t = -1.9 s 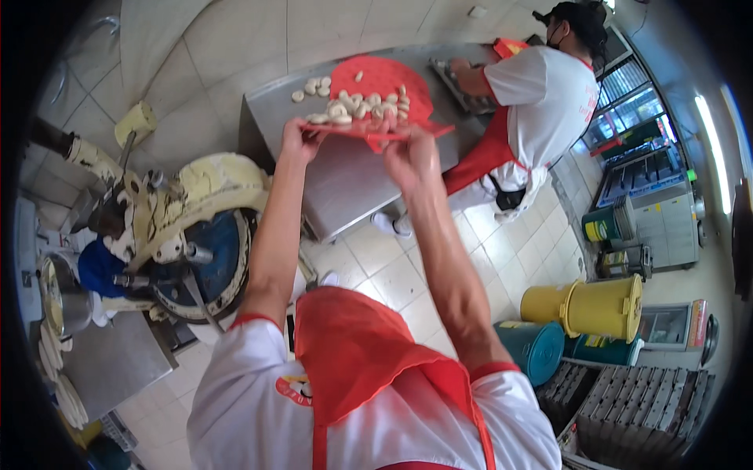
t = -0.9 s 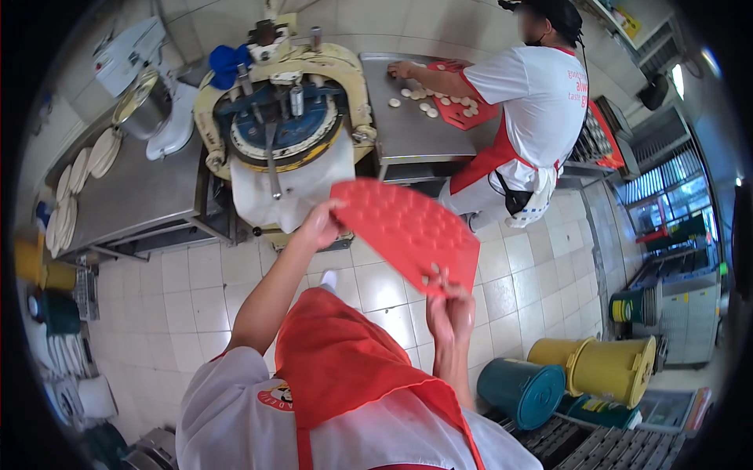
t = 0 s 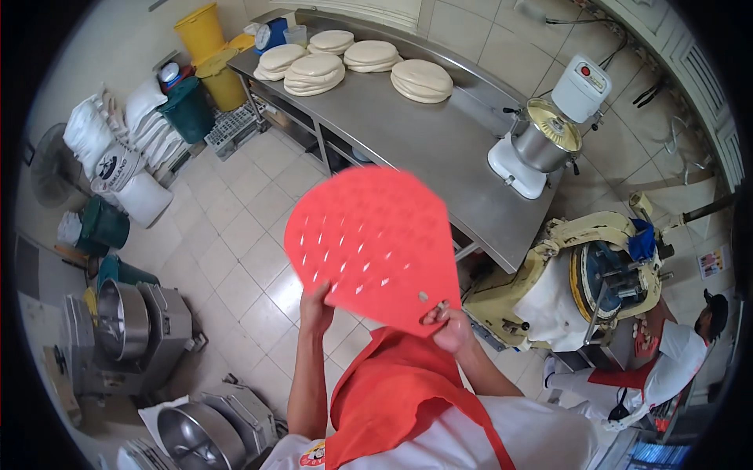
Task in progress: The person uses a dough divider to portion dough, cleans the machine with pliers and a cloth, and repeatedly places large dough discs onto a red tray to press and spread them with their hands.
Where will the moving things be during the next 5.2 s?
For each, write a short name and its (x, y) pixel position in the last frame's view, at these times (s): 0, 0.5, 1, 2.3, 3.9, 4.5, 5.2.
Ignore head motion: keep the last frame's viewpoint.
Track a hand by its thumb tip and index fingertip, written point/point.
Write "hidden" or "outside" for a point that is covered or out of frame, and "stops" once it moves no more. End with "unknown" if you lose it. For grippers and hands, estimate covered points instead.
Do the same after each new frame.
red plastic divider tray: (374, 247) (400, 157) (400, 150) (449, 167) stops
large dough disc: (422, 75) (422, 75) (422, 75) (428, 69) (383, 138) stops
black pliers: hidden hidden hidden hidden (651, 91) (660, 138) (664, 203)
left hand: (328, 281)/(327, 265) (359, 179)/(352, 169) (382, 149)/(391, 140) (410, 53)/(423, 54) (665, 122)/(656, 109) unknown
right hand: (439, 318)/(440, 303) (383, 217)/(382, 218) (404, 143)/(419, 139) (427, 68)/(435, 69) (488, 312)/(495, 318) (622, 276)/(630, 277) (631, 258)/(649, 260)

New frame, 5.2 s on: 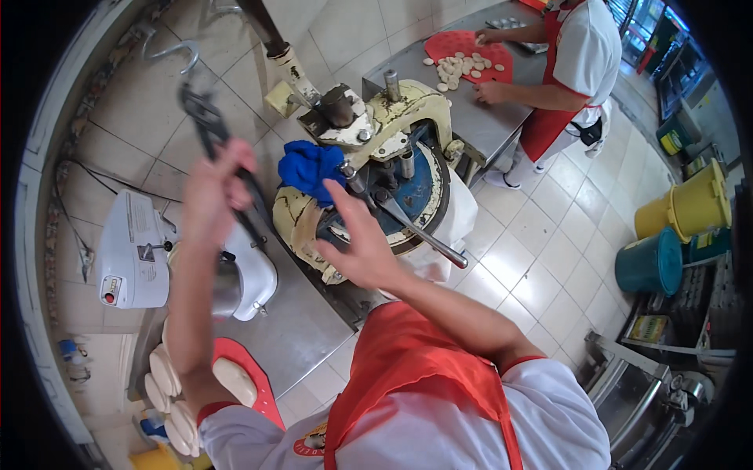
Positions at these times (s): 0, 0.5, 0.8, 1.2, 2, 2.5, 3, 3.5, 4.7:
black pliers: (221, 159) (434, 271) (454, 286) (438, 291) (441, 304) (427, 289) (386, 242) (373, 229) (371, 233)
blue cloth: (311, 168) (324, 176) (304, 181) (324, 181) (319, 184) (319, 182) (317, 198) stops
left hand: (239, 139)/(252, 149) (320, 181)/(321, 155) (298, 210)/(311, 194) (308, 205)/(322, 179) (309, 209)/(315, 181) (311, 201)/(317, 182) (304, 198)/(297, 167) (349, 174)/(344, 162) (353, 164)/(333, 162)
right hand: (325, 243)/(336, 180) (427, 290)/(416, 258) (449, 303)/(439, 276) (435, 309)/(432, 279) (443, 327)/(444, 299) (428, 320)/(433, 288) (404, 275)/(385, 235) (358, 222)/(352, 233) (355, 224)/(350, 237)

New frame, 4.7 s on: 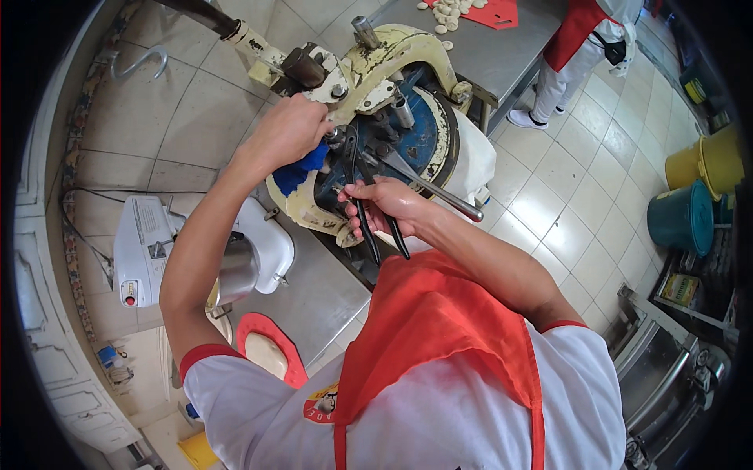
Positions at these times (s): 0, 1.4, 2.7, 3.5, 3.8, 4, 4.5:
left hand: (333, 124)/(313, 126) (317, 130)/(310, 121) (327, 125)/(317, 118) (332, 113)/(303, 124) (335, 119)/(314, 120) (332, 120)/(313, 119) (333, 112)/(299, 123)

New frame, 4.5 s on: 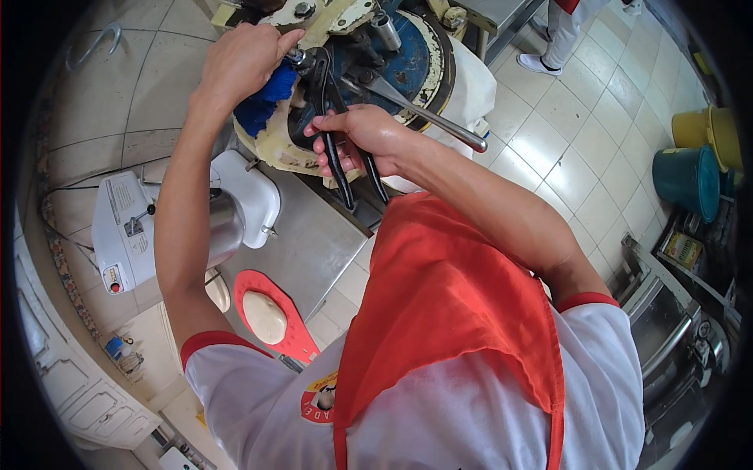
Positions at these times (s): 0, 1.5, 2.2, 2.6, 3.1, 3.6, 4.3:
black pliers: (338, 126) (339, 125) (345, 122) (347, 136) stops
left hand: (300, 33)/(261, 53) (299, 36)/(268, 58) (300, 32)/(271, 49) (300, 27)/(268, 45) (301, 37)/(277, 49) (292, 49)/(283, 41) (289, 51)/(284, 41)

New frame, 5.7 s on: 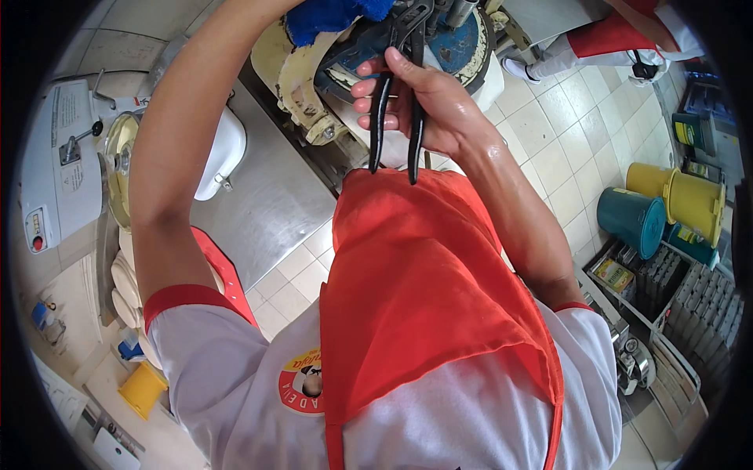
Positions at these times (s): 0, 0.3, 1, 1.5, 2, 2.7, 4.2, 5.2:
black pliers: (401, 88) (392, 84) outside hidden hidden hidden hidden hidden
left hand: outside outside (284, 93)/(271, 81) (372, 221)/(376, 200) (341, 189)/(340, 165) (302, 265)/(305, 257) (214, 293)/(205, 286) (194, 248)/(184, 234)
right hand: (386, 48)/(369, 75) (364, 46)/(366, 72) outside/(354, 0) unknown

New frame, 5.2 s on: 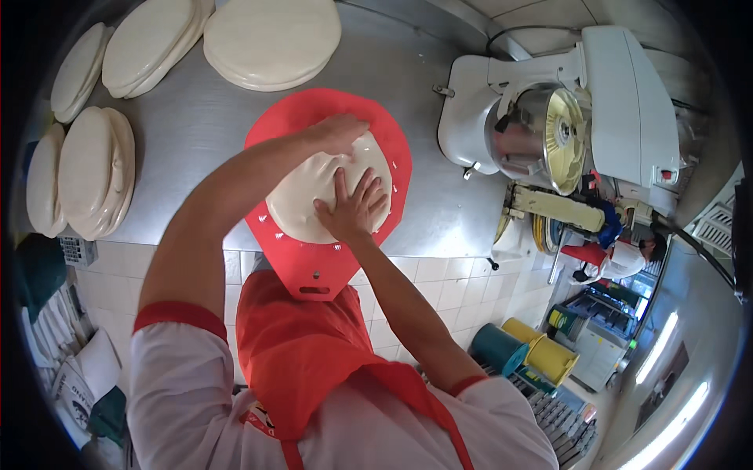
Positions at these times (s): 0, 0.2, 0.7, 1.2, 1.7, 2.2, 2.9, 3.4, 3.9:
red plastic divider tray: (327, 188) (327, 188) (327, 188) (328, 204) (318, 209) (325, 215) (319, 220) (333, 202) (320, 214)
large dough disc: (328, 186) (332, 178) (332, 171) (343, 195) (346, 186) (345, 190) (345, 193) (351, 187) (344, 192)
left hand: (351, 150)/(357, 125) (342, 121)/(339, 96) (322, 109)/(311, 90) (342, 145)/(335, 120) (302, 143)/(287, 122) (317, 159)/(297, 136) (294, 200)/(272, 205) (315, 159)/(291, 155) (315, 206)/(288, 201)
right hand: (321, 201)/(344, 167) (313, 199)/(340, 162) (322, 177)/(331, 127) (332, 208)/(353, 166) (343, 187)/(333, 144) (362, 228)/(367, 188) (338, 202)/(303, 179) (354, 200)/(348, 148) (341, 197)/(292, 171)

